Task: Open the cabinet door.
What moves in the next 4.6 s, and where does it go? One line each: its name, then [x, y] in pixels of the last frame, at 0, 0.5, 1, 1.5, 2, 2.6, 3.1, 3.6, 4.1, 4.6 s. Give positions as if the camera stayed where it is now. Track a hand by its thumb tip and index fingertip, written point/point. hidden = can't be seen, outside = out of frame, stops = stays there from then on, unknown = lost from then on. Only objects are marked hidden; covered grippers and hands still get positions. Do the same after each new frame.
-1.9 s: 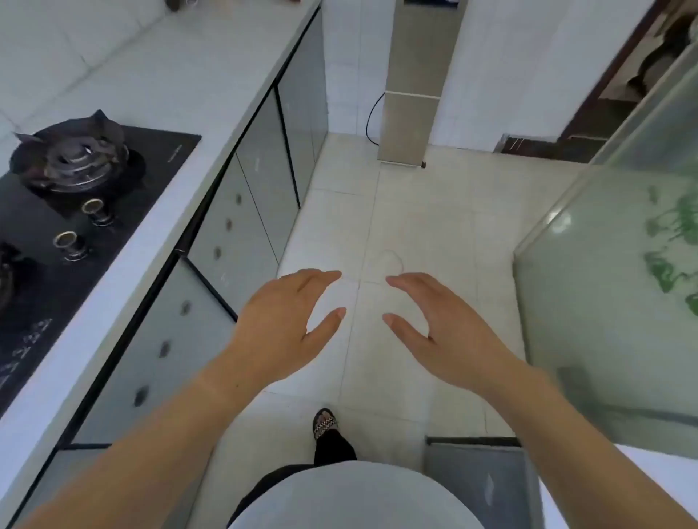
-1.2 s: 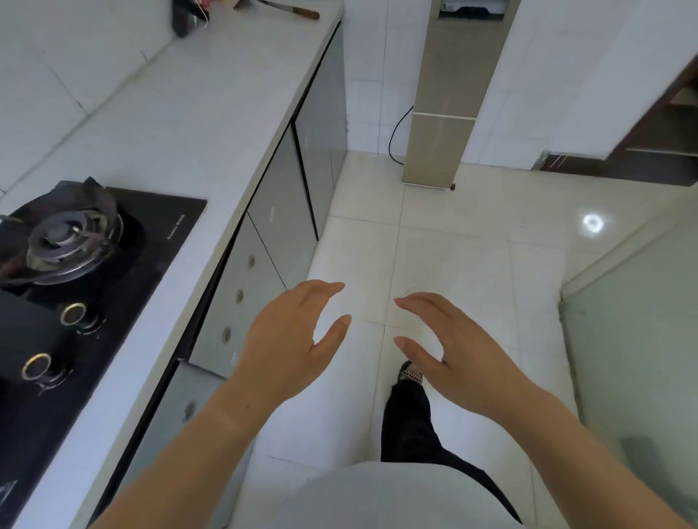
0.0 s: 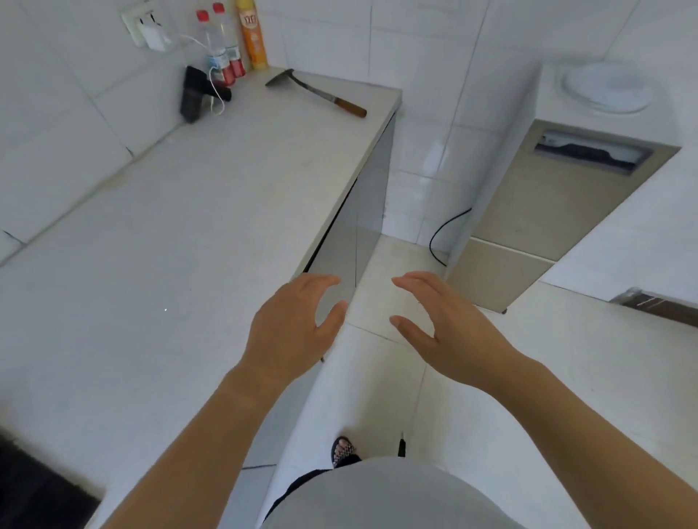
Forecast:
grey cabinet door with torn sticker: [339, 249] [339, 249] [339, 249] [339, 249] [339, 249] [339, 249] [330, 275] [338, 278] [348, 279] [352, 282]
left hand: [343, 302]/[339, 276] [298, 240]/[292, 224] [346, 224]/[327, 218] [347, 249]/[328, 244] [327, 287]/[309, 283] [301, 311]/[280, 301] [301, 308]/[279, 298] [318, 310]/[298, 304] [332, 300]/[337, 292] [337, 300]/[338, 292]
right hand: [392, 317]/[390, 277] [351, 238]/[344, 215] [385, 194]/[363, 184] [385, 219]/[364, 212] [342, 257]/[326, 248] [319, 269]/[312, 252] [314, 269]/[310, 252] [329, 273]/[325, 256] [339, 275]/[334, 259] [344, 267]/[337, 252]

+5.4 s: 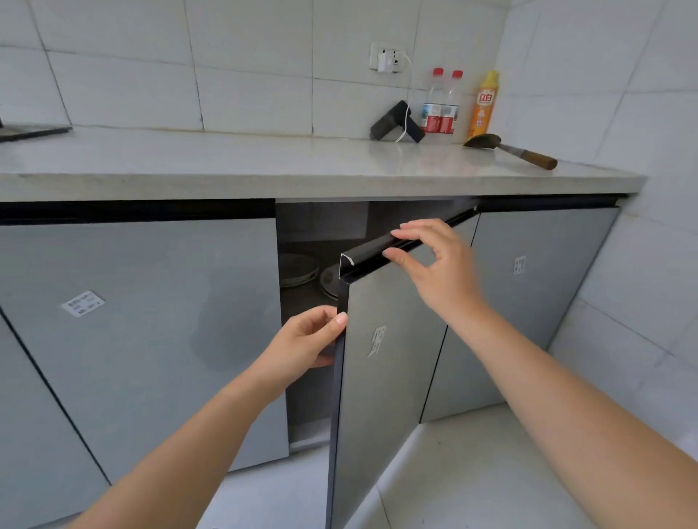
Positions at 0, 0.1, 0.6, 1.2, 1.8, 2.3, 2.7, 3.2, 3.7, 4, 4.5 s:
grey cabinet door with torn sticker: [395, 354] [401, 357] [427, 362] [491, 384] [562, 372] [610, 390] [625, 385] [626, 384] [600, 385] [457, 308] [457, 308]
left hand: [346, 316]/[354, 329] [358, 322]/[361, 339] [410, 352]/[399, 361] [515, 403]/[521, 389] [632, 401]/[662, 390] [629, 287]/[635, 252] [669, 294]/[653, 258] [662, 293]/[659, 256] [627, 277]/[641, 245] [515, 280]/[525, 250] [289, 281]/[297, 250]
right hand: [384, 250]/[391, 235] [394, 252]/[398, 238] [445, 276]/[440, 255] [563, 297]/[548, 282] outside/[683, 305] outside outside outside outside [593, 280]/[593, 255] [354, 280]/[352, 259]

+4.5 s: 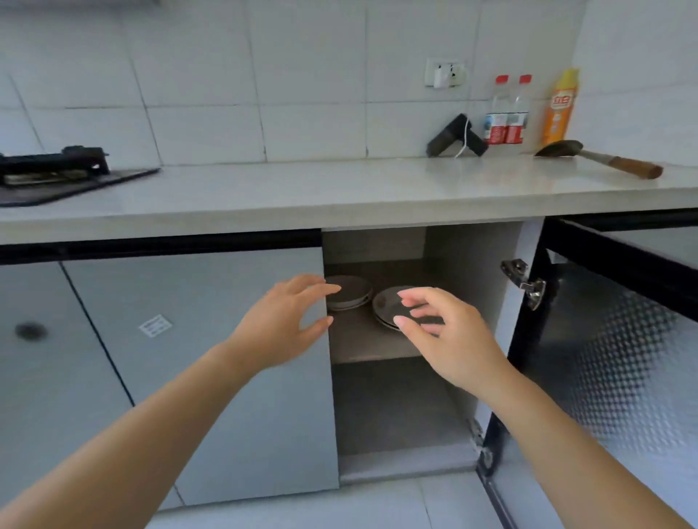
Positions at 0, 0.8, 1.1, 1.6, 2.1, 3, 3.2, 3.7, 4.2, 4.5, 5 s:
grey cabinet door with square sticker: [224, 371] [225, 374] [228, 378] [230, 382] [239, 393] [221, 423] [221, 428] [195, 444] [193, 459] [180, 464] [103, 480]
left hand: [330, 315]/[339, 282] [252, 314]/[255, 282] [237, 304]/[239, 269] [252, 255]/[248, 226] [261, 257]/[254, 242] [209, 286]/[220, 267] [194, 295]/[208, 272] [122, 322]/[149, 301] [131, 360]/[166, 333] [64, 389]/[112, 362] outside
right hand: [398, 318]/[396, 294] [306, 275]/[321, 258] [305, 284]/[319, 266] [308, 304]/[312, 287] [308, 312]/[310, 290] [272, 361]/[277, 336] [260, 377]/[265, 349] [207, 425]/[200, 401] [185, 443]/[167, 416] [189, 429]/[180, 394] outside

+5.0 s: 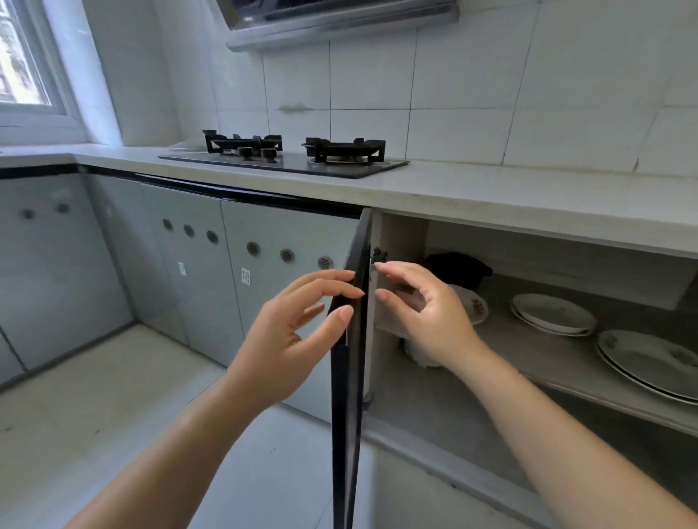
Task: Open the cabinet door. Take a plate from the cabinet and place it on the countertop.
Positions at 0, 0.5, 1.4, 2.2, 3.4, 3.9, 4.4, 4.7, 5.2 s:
grey cabinet door with square sticker: [349, 382] [321, 377] [311, 377] [271, 336] stops
stacked white plates with red and orange pattern: [464, 304] [464, 304] [464, 304] [464, 304] [464, 304] [464, 304] [464, 304] [464, 304] [449, 304]
left hand: [345, 306]/[367, 297] [231, 286]/[249, 273] [220, 283]/[237, 260] [560, 405]/[541, 379] [470, 325]/[466, 321] [447, 324]/[444, 320] [426, 315]/[423, 306] [423, 304]/[419, 298] [423, 313]/[426, 301]
right hand: [376, 289]/[371, 264] [269, 271]/[273, 249] [274, 278]/[281, 249] [582, 420]/[561, 394] [499, 334]/[497, 334] [477, 338]/[480, 332] [465, 332]/[469, 326] [467, 330]/[477, 319] [473, 325]/[481, 314]

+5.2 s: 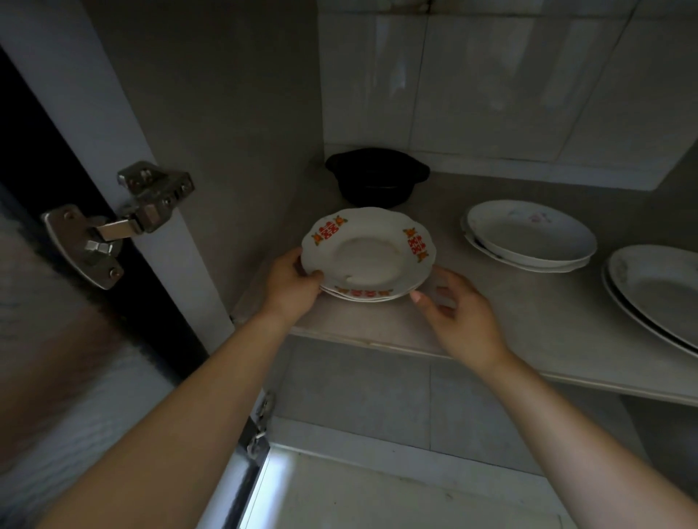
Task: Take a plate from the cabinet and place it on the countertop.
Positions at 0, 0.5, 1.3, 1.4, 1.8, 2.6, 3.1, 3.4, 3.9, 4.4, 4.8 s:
stacked white plates with red and orange pattern: [368, 254] [361, 288] [364, 311] [366, 317] [380, 359] [362, 479] hidden hidden hidden hidden hidden
left hand: [323, 277]/[326, 253] [311, 316]/[311, 287] [307, 335]/[309, 303] [310, 342]/[308, 306] [321, 388]/[306, 339] outside/[220, 435] unknown
right hand: [413, 292]/[425, 265] [420, 286]/[439, 262] [416, 318]/[423, 292] [421, 324]/[424, 297] [437, 371]/[453, 329] [459, 518]/[484, 438] unknown

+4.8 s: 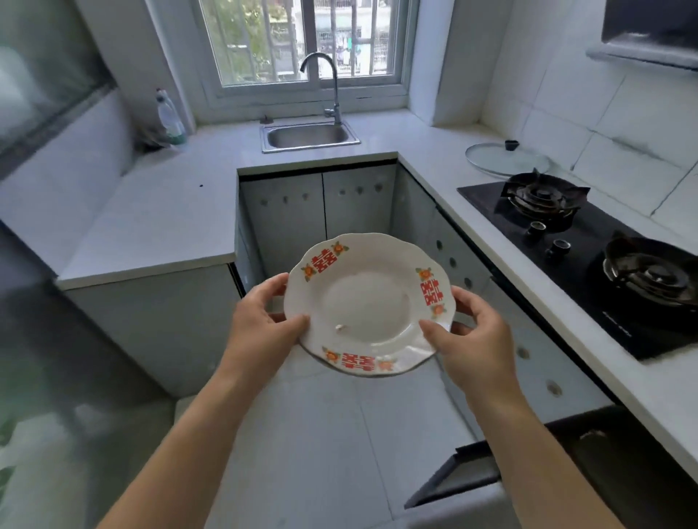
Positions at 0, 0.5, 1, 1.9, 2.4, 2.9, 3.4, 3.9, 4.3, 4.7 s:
stacked white plates with red and orange pattern: [369, 304] [262, 263] [332, 176] [392, 120] [401, 105] [433, 101] [450, 109] [460, 116] [468, 122] [471, 123]
left hand: [309, 318]/[294, 270] [209, 284]/[189, 245] [300, 184]/[286, 162] [369, 123]/[370, 107] [382, 105]/[384, 94] [416, 101]/[420, 93] [435, 108]/[439, 103] [444, 116]/[450, 111] [454, 122]/[457, 118] [456, 124]/[460, 119]
right hand: [418, 321]/[441, 288] [308, 270]/[323, 239] [363, 182]/[375, 164] [412, 128]/[421, 117] [416, 115]/[425, 107] [446, 111]/[455, 107] [460, 118]/[470, 116] [468, 126]/[478, 124] [476, 129]/[485, 127] [479, 131]/[488, 128]

